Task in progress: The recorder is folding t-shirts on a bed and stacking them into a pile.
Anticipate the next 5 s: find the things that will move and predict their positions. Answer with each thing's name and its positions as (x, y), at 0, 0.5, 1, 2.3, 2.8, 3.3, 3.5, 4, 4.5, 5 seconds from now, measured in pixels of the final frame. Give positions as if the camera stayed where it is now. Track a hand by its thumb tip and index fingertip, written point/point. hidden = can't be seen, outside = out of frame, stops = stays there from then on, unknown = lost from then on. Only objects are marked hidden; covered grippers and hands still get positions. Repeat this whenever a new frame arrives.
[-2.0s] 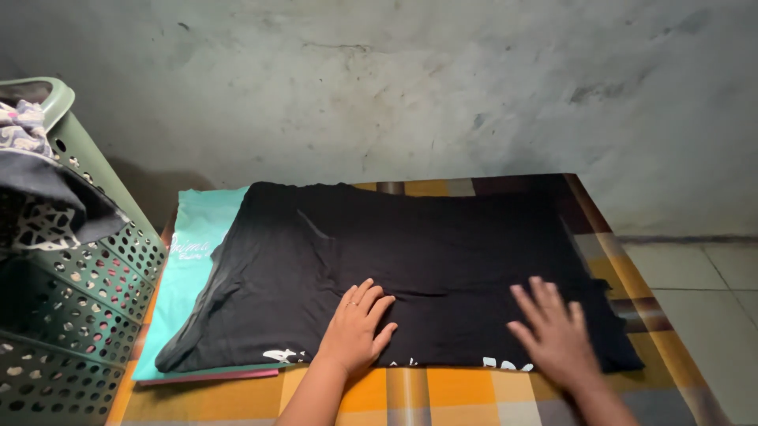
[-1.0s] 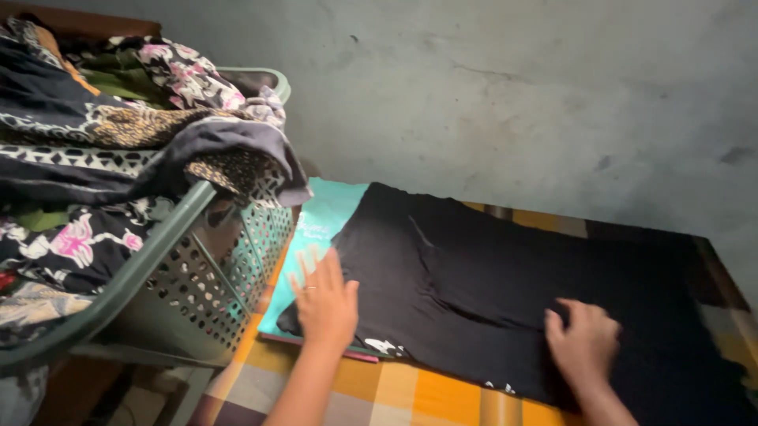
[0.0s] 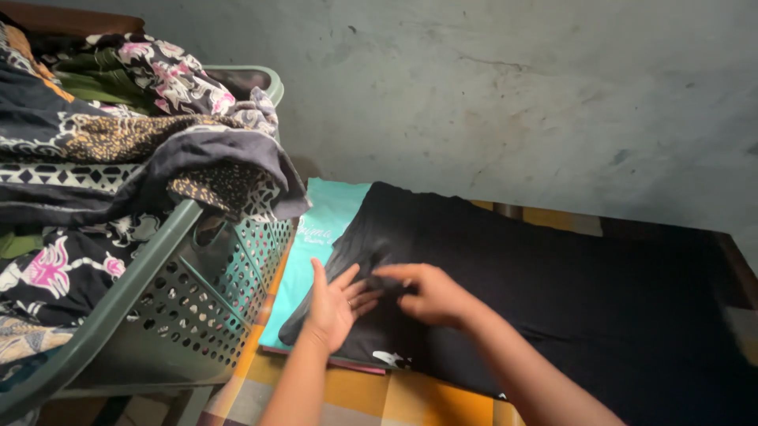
black t-shirt with white print: (503, 305) (506, 312) (508, 306) (499, 304) (499, 330) (501, 342) (504, 340) (509, 338) (514, 343) (514, 346)
left hand: (313, 261)/(357, 265) (342, 284)/(331, 250) (399, 307)/(375, 255) (381, 171)/(378, 172) (339, 252)/(343, 246) (370, 272)/(352, 260) (349, 271)/(339, 256) (359, 279)/(371, 267) (343, 276)/(345, 251) (367, 271)/(373, 253)
right hand: (399, 293)/(381, 270) (430, 361)/(411, 344) (423, 353)/(411, 312) (679, 272)/(686, 263) (747, 366)/(748, 360) (680, 363)/(695, 345) (651, 369)/(677, 342) (653, 363)/(680, 341) (655, 365)/(685, 343) (568, 316)/(572, 306)

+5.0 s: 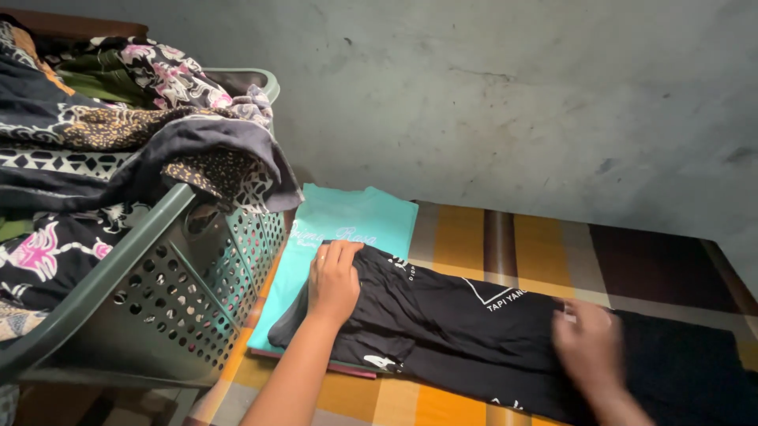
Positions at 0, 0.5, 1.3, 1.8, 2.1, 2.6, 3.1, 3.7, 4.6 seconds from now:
left hand: (353, 267)/(359, 249) (368, 249)/(371, 248) (370, 292)/(360, 251) (375, 317)/(349, 252) (373, 318)/(348, 251) (378, 312)/(348, 249) (380, 299)/(371, 256) (532, 364)/(532, 353) (521, 360)/(507, 301)
right hand: (561, 313)/(565, 302) (399, 274)/(404, 267) (389, 305)/(399, 257) (373, 288)/(380, 277) (370, 285)/(375, 281) (480, 267)/(480, 265) outside (721, 376)/(745, 380) (600, 334)/(615, 301)

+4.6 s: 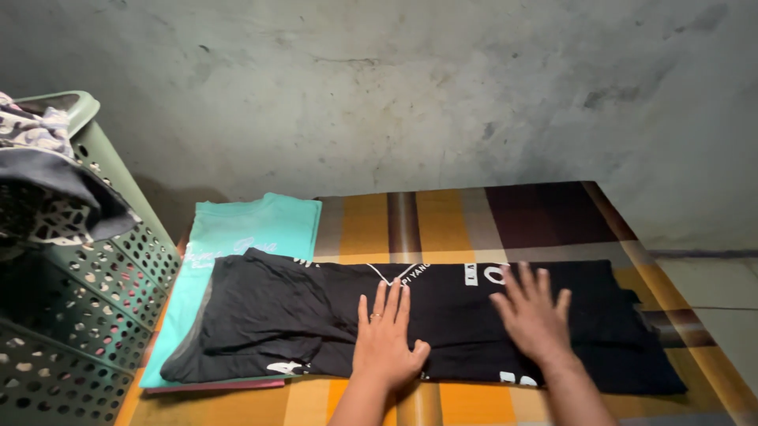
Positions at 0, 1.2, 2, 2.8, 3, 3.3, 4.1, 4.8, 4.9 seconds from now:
right hand: (495, 300)/(505, 266) (439, 311)/(440, 308) (432, 308)/(435, 304) (665, 274)/(656, 292) (666, 304)/(674, 309) (599, 314)/(596, 301) (480, 284)/(483, 281) (443, 286)/(446, 283) (449, 280)/(453, 278)

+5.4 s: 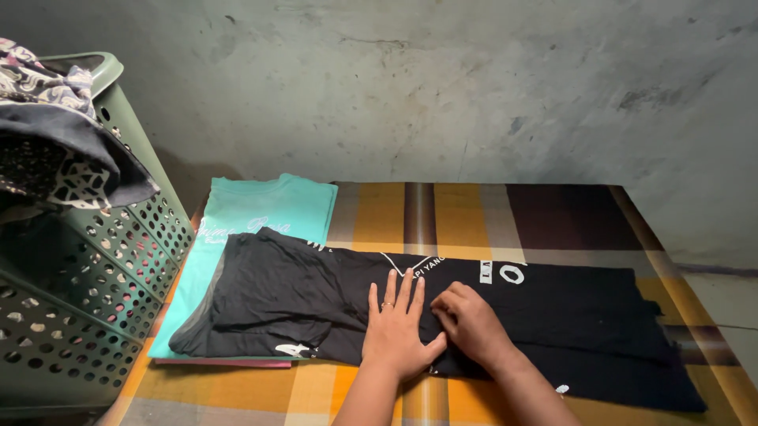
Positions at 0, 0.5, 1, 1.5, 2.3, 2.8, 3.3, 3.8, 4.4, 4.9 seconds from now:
left hand: (442, 336)/(417, 278) (444, 335)/(418, 277) (444, 329)/(422, 280) (445, 331)/(421, 281) (461, 370)/(421, 281) stops
right hand: (435, 312)/(437, 306) (531, 279)/(532, 279) (635, 336)/(649, 311) (588, 386)/(609, 368) (485, 367)/(489, 361) (480, 348)/(484, 348) (493, 339)/(496, 340) (483, 367)/(487, 363) (493, 352)/(498, 350) (481, 347)/(486, 340)

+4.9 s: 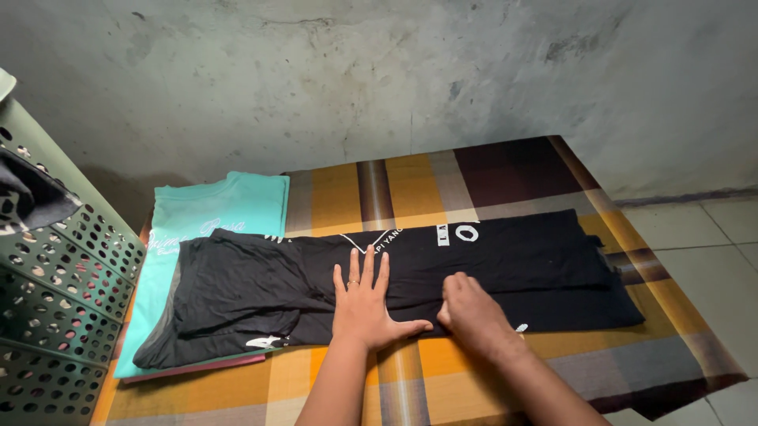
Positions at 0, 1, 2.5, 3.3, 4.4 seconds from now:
left hand: (428, 328)/(379, 252) (405, 299)/(380, 254) (357, 285)/(313, 250) (161, 337)/(148, 332) (188, 294)/(162, 286)
right hand: (447, 303)/(451, 295) (490, 271)/(492, 238) (498, 270)/(507, 236) (509, 272)/(521, 240) (506, 273)/(519, 240)

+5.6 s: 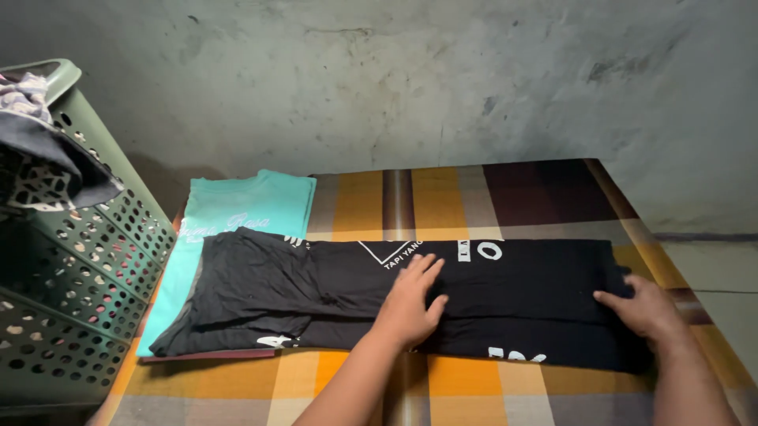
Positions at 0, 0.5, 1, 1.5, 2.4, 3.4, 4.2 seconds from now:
black t-shirt with white print: (405, 298) (361, 295) (355, 296) (359, 294) (352, 292) stops
left hand: (447, 299)/(438, 258) (426, 270)/(426, 265) (404, 272)/(390, 273) (408, 250)/(387, 258) (442, 264)/(431, 234) (423, 284)/(409, 249) (425, 285)/(402, 248)
right hand: (592, 294)/(622, 285) (510, 256)/(505, 242) (466, 282)/(479, 251) (460, 274)/(474, 241) (465, 269)/(467, 235) (450, 288)/(463, 253) (459, 271)/(476, 239)

